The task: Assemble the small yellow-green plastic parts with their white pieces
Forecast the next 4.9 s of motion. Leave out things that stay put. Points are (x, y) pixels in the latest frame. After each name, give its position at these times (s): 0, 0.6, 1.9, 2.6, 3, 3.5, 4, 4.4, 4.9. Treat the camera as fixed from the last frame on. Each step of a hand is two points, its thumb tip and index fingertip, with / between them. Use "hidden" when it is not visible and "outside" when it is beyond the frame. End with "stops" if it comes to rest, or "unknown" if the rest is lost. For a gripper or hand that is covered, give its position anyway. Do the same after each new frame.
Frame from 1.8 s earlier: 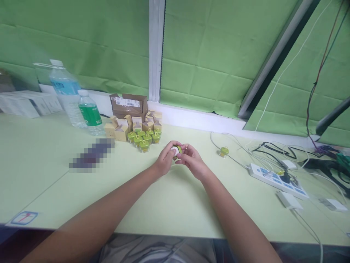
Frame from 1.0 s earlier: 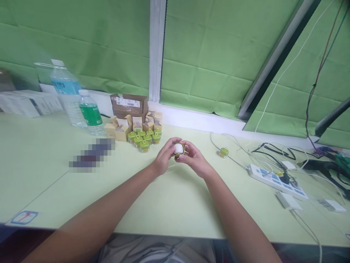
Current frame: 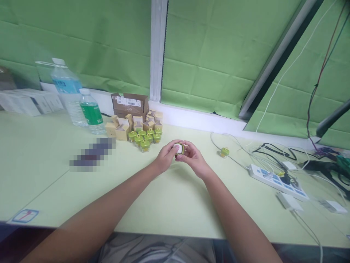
left hand: (180, 146)/(184, 143) (174, 144)/(182, 142) (181, 155)/(182, 144) (181, 158)/(185, 146) (180, 149)/(179, 151) (181, 156)/(182, 143) (179, 154)/(179, 145) (177, 154)/(179, 147) (176, 156)/(179, 148)
right hand: (179, 158)/(179, 144) (178, 157)/(180, 144) (183, 149)/(184, 150) (179, 151)/(181, 148) (184, 148)/(179, 148) (182, 148)/(183, 145) (180, 151)/(180, 147) (178, 153)/(178, 149) (181, 152)/(180, 153)

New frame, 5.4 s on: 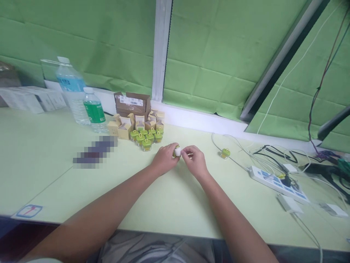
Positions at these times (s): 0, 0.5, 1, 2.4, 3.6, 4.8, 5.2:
right hand: (183, 152)/(182, 154) (185, 154)/(184, 155) (186, 154)/(186, 155) (195, 146)/(195, 146) (181, 153)/(178, 153) (187, 152)/(187, 153) (199, 144)/(198, 146)

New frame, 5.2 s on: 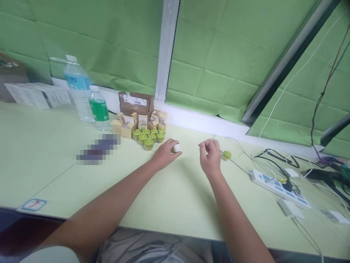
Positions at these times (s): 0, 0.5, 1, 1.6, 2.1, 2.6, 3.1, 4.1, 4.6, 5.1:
yellow-green plastic cap with white piece: (176, 148) (177, 148) (187, 147) (190, 148) (188, 148) (188, 148) (192, 148) (185, 151) (183, 155) (186, 154)
left hand: (182, 153)/(181, 145) (184, 153)/(183, 144) (179, 144)/(180, 137) (179, 156)/(180, 144) (184, 157)/(183, 147) (184, 156)/(183, 147) (181, 154)/(179, 147) (184, 152)/(186, 147) stops
right hand: (201, 145)/(200, 146) (186, 149)/(183, 152) (191, 146)/(186, 146) (194, 145)/(190, 147) (191, 147)/(190, 144) (191, 147)/(191, 144) (190, 150)/(191, 145) (185, 153)/(183, 150) (184, 152)/(181, 153) (188, 148)/(180, 152)

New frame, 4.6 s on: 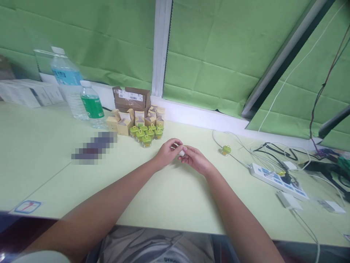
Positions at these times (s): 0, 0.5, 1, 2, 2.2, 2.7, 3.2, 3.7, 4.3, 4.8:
yellow-green plastic cap with white piece: (182, 152) (185, 151) (184, 153) (186, 150) (187, 151) (186, 151) (187, 149) (186, 149) (190, 144) (184, 147)
small clear plastic cup: (176, 146) (177, 147) (178, 148) (178, 149) (178, 150) (178, 150) (179, 148) (178, 148) (174, 147) (180, 152)
left hand: (183, 147)/(183, 146) (182, 147)/(184, 145) (183, 149)/(185, 147) (185, 154)/(188, 146) (185, 155)/(189, 147) (182, 156)/(188, 146) (184, 153)/(187, 145) (181, 153)/(186, 145) (177, 152)/(176, 142) (182, 158)/(184, 147)
right hand: (183, 148)/(179, 150) (187, 145)/(179, 149) (184, 147)/(180, 150) (186, 146)/(182, 147) (187, 145)/(181, 147) (186, 145)/(180, 149) (183, 148)/(182, 151) (187, 143)/(180, 150) (188, 144)/(189, 140) (183, 150)/(186, 138)

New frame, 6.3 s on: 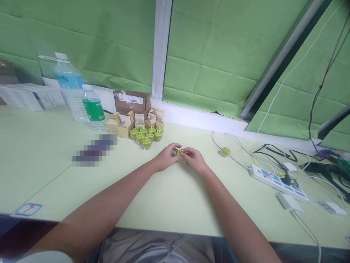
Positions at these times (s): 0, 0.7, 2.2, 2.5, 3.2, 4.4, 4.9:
yellow-green plastic cap with white piece: (179, 153) (179, 156) (164, 146) hidden hidden (230, 155) (225, 151)
small clear plastic cup: (179, 158) (179, 160) hidden hidden hidden (230, 158) hidden
yellow-green plastic part with clear cup: (225, 152) (225, 152) (226, 150) (226, 150) (224, 151) (224, 151) (219, 148)
left hand: (181, 157)/(182, 148) (179, 154)/(181, 148) (172, 153)/(173, 151) (166, 145)/(168, 140) (161, 140)/(163, 142) (184, 158)/(185, 159) (183, 159)/(184, 160)
right hand: (180, 154)/(180, 152) (181, 153)/(179, 153) (222, 150)/(226, 148) (224, 149)/(229, 146) (191, 152)/(190, 146) (235, 152)/(234, 152) (219, 150)/(229, 147)

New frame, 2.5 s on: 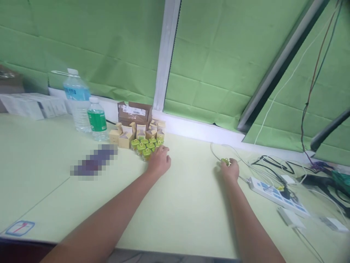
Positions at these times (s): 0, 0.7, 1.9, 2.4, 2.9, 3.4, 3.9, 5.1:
yellow-green plastic cap with white piece: hidden hidden (230, 167) (226, 163) stops
small clear plastic cup: hidden hidden (230, 170) hidden hidden hidden (224, 165) (224, 165)
yellow-green plastic cap with white piece: (147, 153) (147, 153) (147, 153) (147, 153) (147, 153) (164, 162) (181, 172) (190, 164)
yellow-green plastic part with clear cup: (227, 162) (225, 163) (225, 163) (220, 160) (217, 157) stops
left hand: (168, 156)/(170, 151) (163, 151)/(164, 154) (186, 170)/(187, 171) (185, 171)/(185, 172) (171, 155)/(174, 154) (156, 148)/(156, 151) (180, 158)/(181, 160) (184, 164)/(184, 158)
right hand: (225, 161)/(229, 158) (192, 164)/(191, 158) (235, 164)/(234, 164) (219, 161)/(230, 158) (217, 159)/(225, 156) (224, 153)/(228, 149) (175, 176)/(176, 165) (193, 157)/(188, 160)

